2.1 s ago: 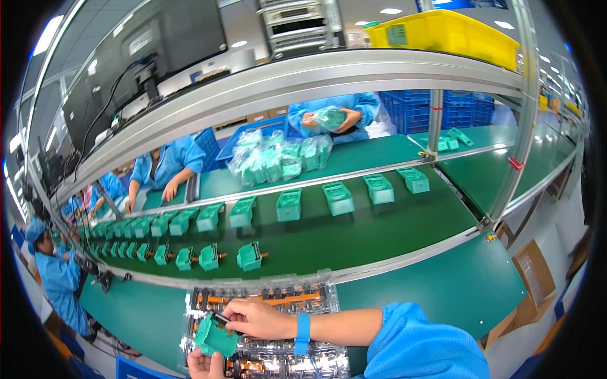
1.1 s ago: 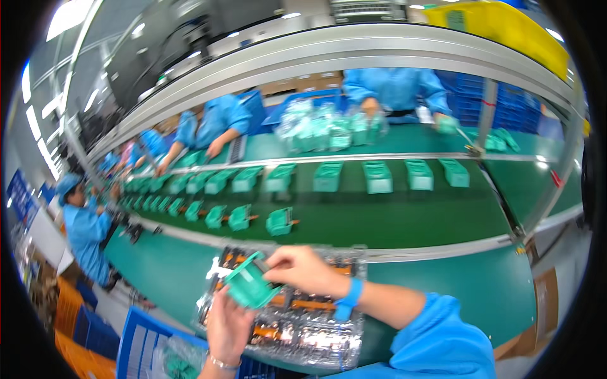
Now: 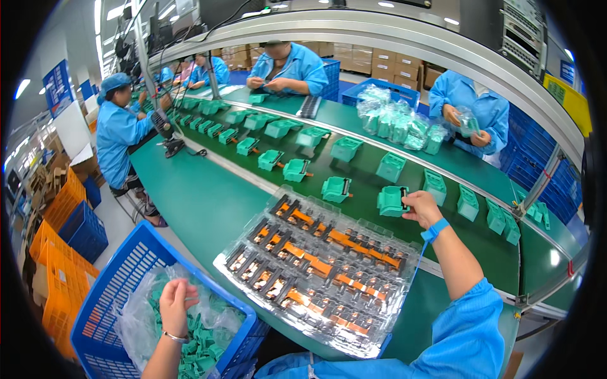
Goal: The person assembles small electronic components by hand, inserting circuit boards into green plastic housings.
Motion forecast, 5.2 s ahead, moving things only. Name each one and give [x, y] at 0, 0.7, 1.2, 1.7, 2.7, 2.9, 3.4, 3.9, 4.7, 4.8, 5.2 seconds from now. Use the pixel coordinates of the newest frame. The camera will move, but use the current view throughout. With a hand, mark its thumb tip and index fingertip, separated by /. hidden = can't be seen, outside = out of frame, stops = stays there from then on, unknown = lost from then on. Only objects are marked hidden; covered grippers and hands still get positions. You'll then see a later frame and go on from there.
green plastic housing: [392, 201] [360, 196] stops
black component with orange ribbon cable: [404, 199] [373, 197] stops
green plastic housing: hidden hidden hidden hidden [277, 260] [275, 261] [291, 287] [281, 280] [269, 267] [281, 264] [284, 265]
black component with orange ribbon cable: hidden hidden hidden [301, 275] [339, 229] [320, 253] [317, 268] [314, 256] [297, 262] [321, 246] [314, 256]
left hand: [183, 286]/[187, 285] [171, 322]/[159, 308] [188, 328]/[189, 317] [168, 324]/[168, 319] [279, 277]/[264, 246] [279, 279]/[258, 246] [276, 278]/[283, 263] [277, 279]/[278, 260] [269, 275]/[270, 259] [270, 272]/[268, 256] [278, 275]/[265, 259]
right hand: [403, 198]/[405, 198] [305, 283]/[298, 273] [281, 298]/[298, 288] [303, 291]/[310, 280] [342, 234]/[343, 222] [327, 258]/[329, 243] [325, 268]/[322, 258] [321, 259]/[320, 252] [314, 264]/[312, 254] [326, 254]/[329, 244] [320, 263]/[322, 256]

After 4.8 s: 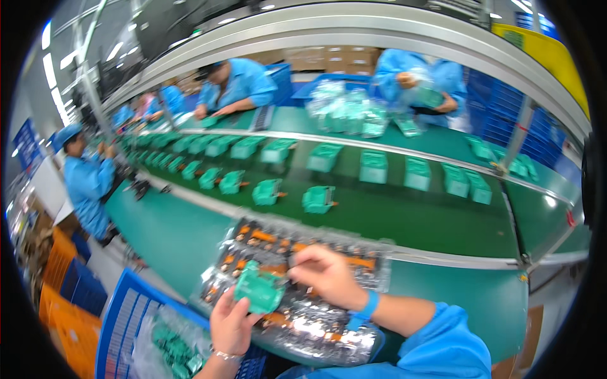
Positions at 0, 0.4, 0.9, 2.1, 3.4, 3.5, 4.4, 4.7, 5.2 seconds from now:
green plastic housing: [259, 288] [259, 289] [267, 296] [340, 206] [309, 215] stops
black component with orange ribbon cable: [289, 265] [283, 276] [284, 282] [355, 197] [321, 211] stops
green plastic housing: hidden hidden hidden hidden [172, 366] [169, 365] [191, 311] [195, 299] [198, 295]
left hand: [245, 301]/[240, 285] [251, 303]/[237, 289] [260, 309]/[246, 292] [179, 341]/[174, 335] [177, 373]/[165, 367] [172, 372]/[163, 367] [188, 318]/[198, 309] [186, 308]/[195, 299] [191, 312]/[195, 302]
right hand: [291, 275]/[292, 264] [287, 286]/[288, 277] [287, 287]/[286, 279] [357, 203]/[360, 198] [316, 256]/[315, 256] [315, 260]/[314, 259] [291, 314]/[287, 307] [246, 324]/[251, 316] [230, 327]/[243, 313]

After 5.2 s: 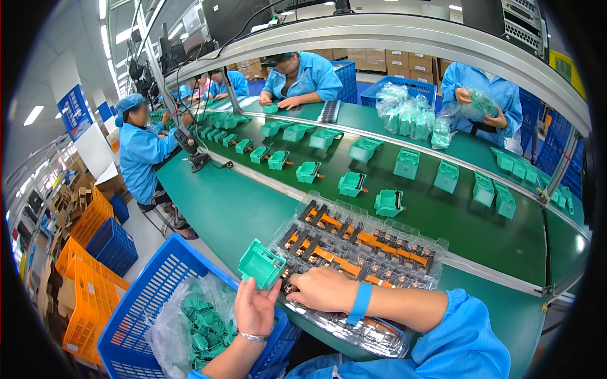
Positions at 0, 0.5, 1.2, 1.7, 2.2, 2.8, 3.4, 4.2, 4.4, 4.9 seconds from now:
green plastic housing: [261, 264] [272, 264] [290, 272] [299, 278] [307, 285] [319, 282] [429, 206] [406, 214] stops
black component with orange ribbon cable: [289, 285] [305, 285] [321, 261] [318, 264] [325, 274] [336, 268] [440, 203] [417, 212] stops
left hand: [249, 280]/[255, 270] [264, 283]/[261, 274] [286, 292]/[270, 283] [297, 299]/[282, 287] [305, 309]/[289, 296] [305, 310]/[290, 289] [227, 328]/[222, 323] [223, 331]/[213, 317] [228, 324]/[224, 309] [215, 329]/[210, 328]
right hand: [287, 299]/[301, 288] [307, 296]/[314, 290] [330, 271]/[328, 260] [327, 272]/[327, 263] [329, 280]/[330, 271] [347, 276]/[342, 267] [439, 207]/[443, 206] [437, 214]/[434, 213] [427, 260]/[426, 257] [395, 293]/[390, 287]

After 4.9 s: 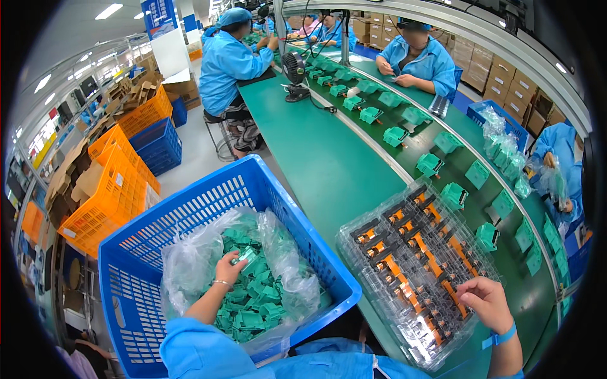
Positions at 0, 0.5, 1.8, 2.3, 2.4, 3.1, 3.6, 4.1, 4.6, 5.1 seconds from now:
green plastic housing: [244, 258] [256, 243] [368, 251] [391, 253] [392, 253] [396, 260] [399, 265] [408, 262] [486, 237] [490, 244]
black component with orange ribbon cable: hidden hidden [435, 234] [450, 252] [441, 253] [423, 256] [422, 264] [436, 259] [501, 239] [500, 248]
left hand: [246, 263]/[240, 260] [241, 243]/[264, 236] [386, 258]/[390, 250] [399, 271]/[390, 241] [400, 275]/[390, 240] [406, 282]/[400, 245] [405, 289]/[403, 252] [410, 289]/[405, 245] [324, 258]/[316, 233] [234, 273]/[231, 264]
right hand: [464, 298]/[462, 291] [448, 272]/[445, 265] [449, 240]/[444, 228] [460, 262]/[464, 250] [452, 266]/[456, 254] [434, 265]/[436, 258] [430, 267]/[433, 260] [442, 269]/[449, 262] [505, 249]/[510, 244] [500, 246]/[500, 250]

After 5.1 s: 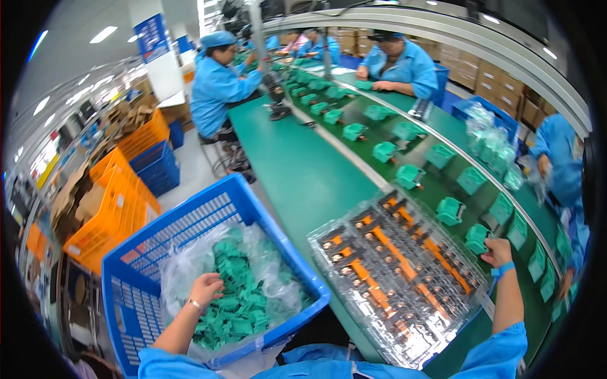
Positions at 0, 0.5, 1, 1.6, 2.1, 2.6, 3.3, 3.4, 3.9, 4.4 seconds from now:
green plastic housing: hidden hidden hidden [229, 258] [351, 260] [372, 269] [379, 263] [386, 264] [391, 275] [391, 267]
black component with orange ribbon cable: hidden hidden hidden hidden hidden hidden [418, 287] [418, 286] [418, 289] [444, 281]
left hand: [220, 282]/[218, 275] [224, 256]/[223, 242] [218, 257]/[219, 249] [220, 269]/[223, 256] [344, 259]/[352, 246] [374, 277]/[371, 247] [377, 277]/[371, 250] [373, 275]/[372, 254] [380, 283]/[393, 267] [377, 280]/[378, 269]
right hand: [487, 239]/[488, 243] [503, 249]/[501, 246] [400, 257]/[401, 237] [391, 209]/[400, 209] outside unknown

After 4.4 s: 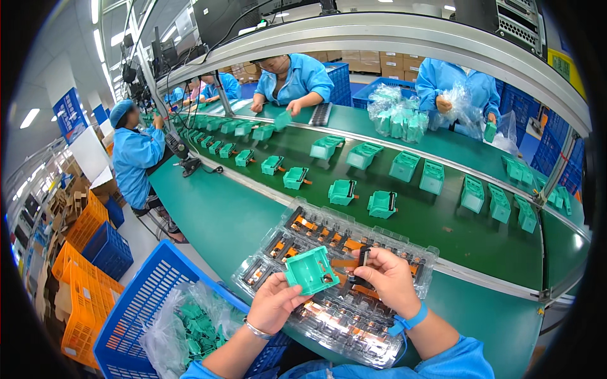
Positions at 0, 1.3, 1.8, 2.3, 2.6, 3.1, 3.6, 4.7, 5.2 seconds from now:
green plastic housing: [311, 270] [332, 288] [369, 278] [426, 214] [430, 221] [412, 224] stops
black component with orange ribbon cable: [361, 265] [352, 283] [388, 272] [439, 211] [442, 218] [424, 221] stops
green plastic housing: hidden hidden hidden hidden hidden hidden hidden [256, 308] [297, 299]
black component with orange ribbon cable: hidden hidden hidden hidden hidden hidden hidden [316, 241] [332, 280]
left hand: [298, 286]/[296, 276] [329, 314]/[317, 300] [327, 311]/[313, 284] [235, 305]/[227, 296] [198, 337]/[194, 332] [201, 318]/[193, 314] [191, 322]/[185, 321] [239, 305]/[251, 299] [297, 317]/[278, 289]
right hand: [355, 271]/[354, 255] [350, 291]/[355, 282] [394, 282]/[398, 275] [439, 216]/[445, 214] [441, 216]/[444, 220] [436, 225]/[436, 226] [380, 303]/[377, 294] [315, 253]/[323, 244] [341, 291]/[338, 280]

